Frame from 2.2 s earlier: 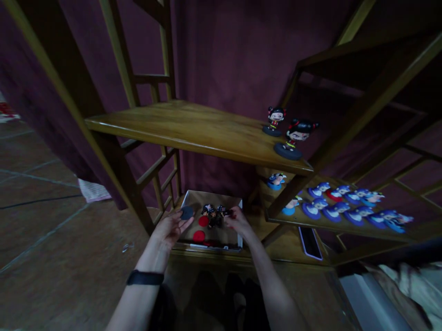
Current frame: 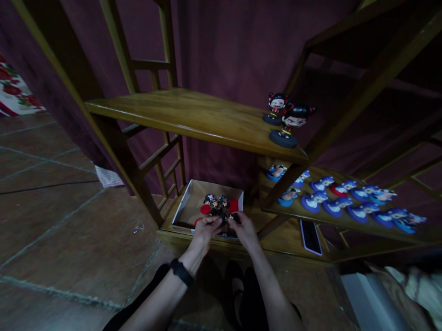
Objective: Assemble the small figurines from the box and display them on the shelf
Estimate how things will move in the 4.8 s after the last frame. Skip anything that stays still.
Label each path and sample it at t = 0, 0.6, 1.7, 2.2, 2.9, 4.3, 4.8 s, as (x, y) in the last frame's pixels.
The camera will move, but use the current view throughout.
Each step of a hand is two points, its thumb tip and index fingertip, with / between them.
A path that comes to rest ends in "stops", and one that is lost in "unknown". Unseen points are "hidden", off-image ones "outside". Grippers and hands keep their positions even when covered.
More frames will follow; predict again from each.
dark round figurine base: (224, 226) (218, 225) (189, 203) (180, 199) (178, 198) (211, 210) (215, 215)
small black-haired figurine: (234, 218) (227, 221) (184, 197) (174, 195) (170, 194) (209, 202) (221, 205)
left hand: (224, 220)/(223, 219) (220, 220)/(217, 222) (185, 205)/(184, 201) (175, 201)/(177, 196) (172, 201)/(174, 196) (207, 208)/(205, 205) (215, 213)/(214, 212)
right hand: (230, 220)/(230, 216) (224, 225)/(221, 217) (227, 220)/(219, 217) (227, 232)/(217, 232) unknown

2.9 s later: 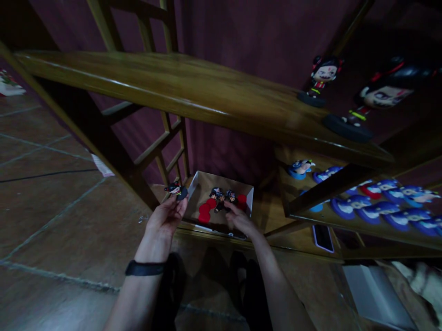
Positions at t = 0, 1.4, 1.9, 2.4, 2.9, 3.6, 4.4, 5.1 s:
dark round figurine base: (182, 194) (220, 208) (225, 214) (223, 213) (224, 215) (225, 216) (227, 254) (229, 303)
small black-haired figurine: (174, 189) (218, 199) (232, 203) (229, 205) (225, 205) (226, 206) (230, 244) (229, 287)
left hand: (177, 197)/(178, 192) (215, 205)/(214, 202) (226, 211)/(224, 210) (224, 211)/(223, 211) (223, 211)/(221, 207) (224, 212)/(220, 210) (234, 255)/(225, 246) (229, 294)/(227, 292)

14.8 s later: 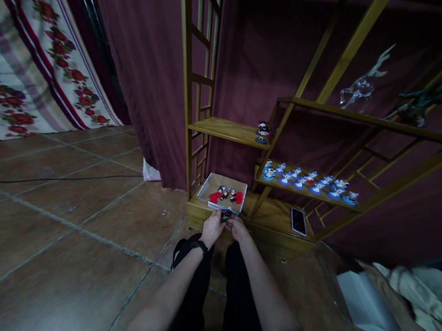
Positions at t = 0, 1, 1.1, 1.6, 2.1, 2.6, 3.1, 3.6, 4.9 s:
left hand: (224, 224)/(223, 213) (224, 225)/(226, 214) (223, 225)/(226, 214) (223, 222)/(222, 215) (221, 217)/(222, 214) (219, 216)/(219, 213) (222, 218)/(222, 213) (225, 220)/(224, 214) (224, 222)/(219, 214)

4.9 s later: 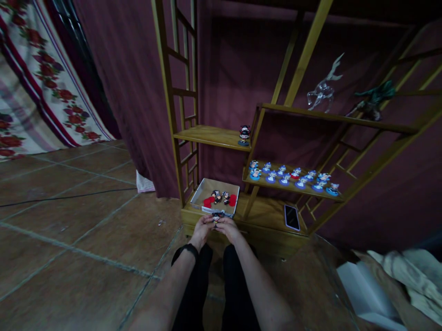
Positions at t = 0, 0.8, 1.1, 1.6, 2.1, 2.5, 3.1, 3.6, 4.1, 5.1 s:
small black-haired figurine: (218, 217) (218, 218) (217, 218) (218, 218) (219, 218) (220, 218) (219, 219) (221, 218) (221, 220) (224, 226)
left hand: (216, 225)/(211, 217) (217, 223)/(212, 217) (216, 222)/(212, 217) (216, 223)/(212, 217) (217, 223)/(213, 218) (217, 222)/(216, 220) (221, 227)/(220, 222) (221, 229)/(221, 223) (217, 229)/(223, 216) (218, 229)/(225, 221)

